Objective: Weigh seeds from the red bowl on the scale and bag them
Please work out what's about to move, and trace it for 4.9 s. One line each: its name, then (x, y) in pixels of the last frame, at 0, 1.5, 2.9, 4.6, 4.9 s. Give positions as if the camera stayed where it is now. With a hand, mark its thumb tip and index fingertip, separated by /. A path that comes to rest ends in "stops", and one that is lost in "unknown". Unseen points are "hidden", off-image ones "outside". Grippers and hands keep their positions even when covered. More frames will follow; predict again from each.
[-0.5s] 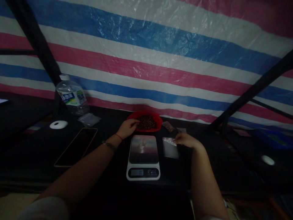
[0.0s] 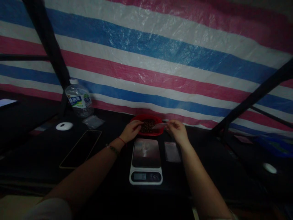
empty clear zip bag: (160, 126) (146, 129) (144, 131) (129, 133) (128, 141)
small clear measuring cup: (145, 150) (145, 150) (145, 150) (146, 146) (147, 141)
left hand: (140, 127)/(143, 124) (145, 130)/(145, 131) (142, 130)/(141, 133) (130, 140)/(136, 131) (135, 136)/(137, 133)
right hand: (168, 124)/(167, 123) (145, 132)/(143, 128) (149, 129)/(148, 131) (147, 153)/(141, 137) (147, 144)/(143, 136)

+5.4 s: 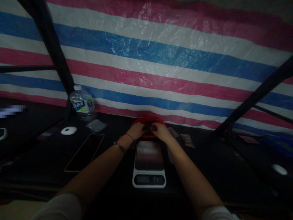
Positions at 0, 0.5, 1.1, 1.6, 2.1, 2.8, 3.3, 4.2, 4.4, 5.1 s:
left hand: (145, 132)/(145, 129) (145, 133)/(145, 129) (145, 128)/(149, 126) (143, 128)/(146, 120) (145, 126)/(143, 120) (142, 123)/(142, 121) (143, 124)/(141, 120) (148, 130)/(147, 126) (148, 131)/(148, 126) (146, 130)/(146, 122)
right hand: (153, 131)/(151, 127) (151, 131)/(149, 131) (148, 131)/(146, 127) (147, 129)/(144, 123) (154, 126)/(149, 123) (147, 132)/(146, 126) (146, 130)/(143, 130) (147, 126)/(144, 125) (147, 126)/(144, 124) (149, 125)/(146, 123)

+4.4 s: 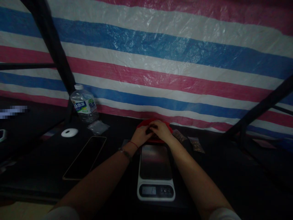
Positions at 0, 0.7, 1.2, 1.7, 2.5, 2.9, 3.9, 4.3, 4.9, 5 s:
empty clear zip bag: (126, 142) (126, 142) (126, 142) (126, 142) (126, 142) (126, 142) (126, 142) (130, 141) (132, 136) (136, 129)
left hand: (153, 133)/(153, 128) (151, 132)/(151, 123) (152, 133)/(151, 124) (152, 133)/(151, 127) (151, 132)/(152, 125) (151, 133)/(152, 125) (159, 166)/(168, 146) (135, 148)/(140, 144) (139, 144)/(142, 136) (143, 136)/(144, 127)
right hand: (152, 128)/(148, 125) (154, 126)/(150, 124) (153, 128)/(150, 127) (154, 133)/(151, 131) (156, 132)/(154, 131) (155, 133)/(151, 131) (158, 131)/(156, 131) (158, 132)/(152, 131) (154, 135)/(152, 133) (155, 135)/(152, 133)

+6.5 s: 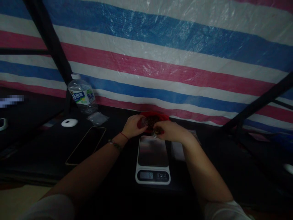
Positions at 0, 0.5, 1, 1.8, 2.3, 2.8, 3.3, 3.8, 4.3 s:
empty clear zip bag: (143, 123) (144, 123) (144, 124) (138, 120) (134, 118) (130, 115) stops
small clear measuring cup: (157, 132) (154, 121) (153, 122) (153, 123) (150, 138) stops
left hand: (146, 127)/(145, 118) (147, 128)/(147, 120) (148, 129)/(148, 120) (142, 121)/(141, 114) unknown
right hand: (159, 135)/(155, 133) (153, 125)/(149, 117) (151, 126)/(148, 118) (155, 128)/(149, 123) (154, 141)/(148, 127) unknown

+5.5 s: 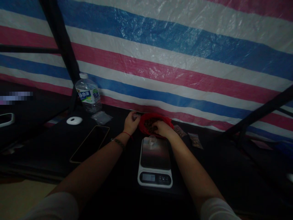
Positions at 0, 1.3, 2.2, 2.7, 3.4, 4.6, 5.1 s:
right hand: (155, 131)/(151, 127) (152, 140)/(148, 141) (152, 138)/(150, 138) (155, 128)/(149, 126) (152, 127)/(149, 127) (157, 129)/(152, 128) (154, 137)/(149, 138)

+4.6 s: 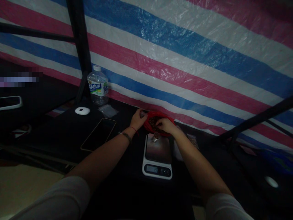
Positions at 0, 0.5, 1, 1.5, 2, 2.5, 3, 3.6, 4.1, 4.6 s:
left hand: (147, 115)/(144, 111) (147, 115)/(144, 111) (147, 115)/(145, 111) (147, 115)/(144, 111) (147, 115)/(145, 111) (148, 115)/(145, 111) (151, 119)/(146, 113) (151, 120)/(146, 118) stops
right hand: (160, 127)/(155, 126) (159, 134)/(155, 135) (158, 136)/(154, 137) (161, 134)/(157, 129) (158, 140)/(155, 134) (160, 144)/(158, 137) (159, 129)/(157, 122) (161, 128)/(157, 128) (162, 126)/(158, 125) (162, 140)/(158, 141)

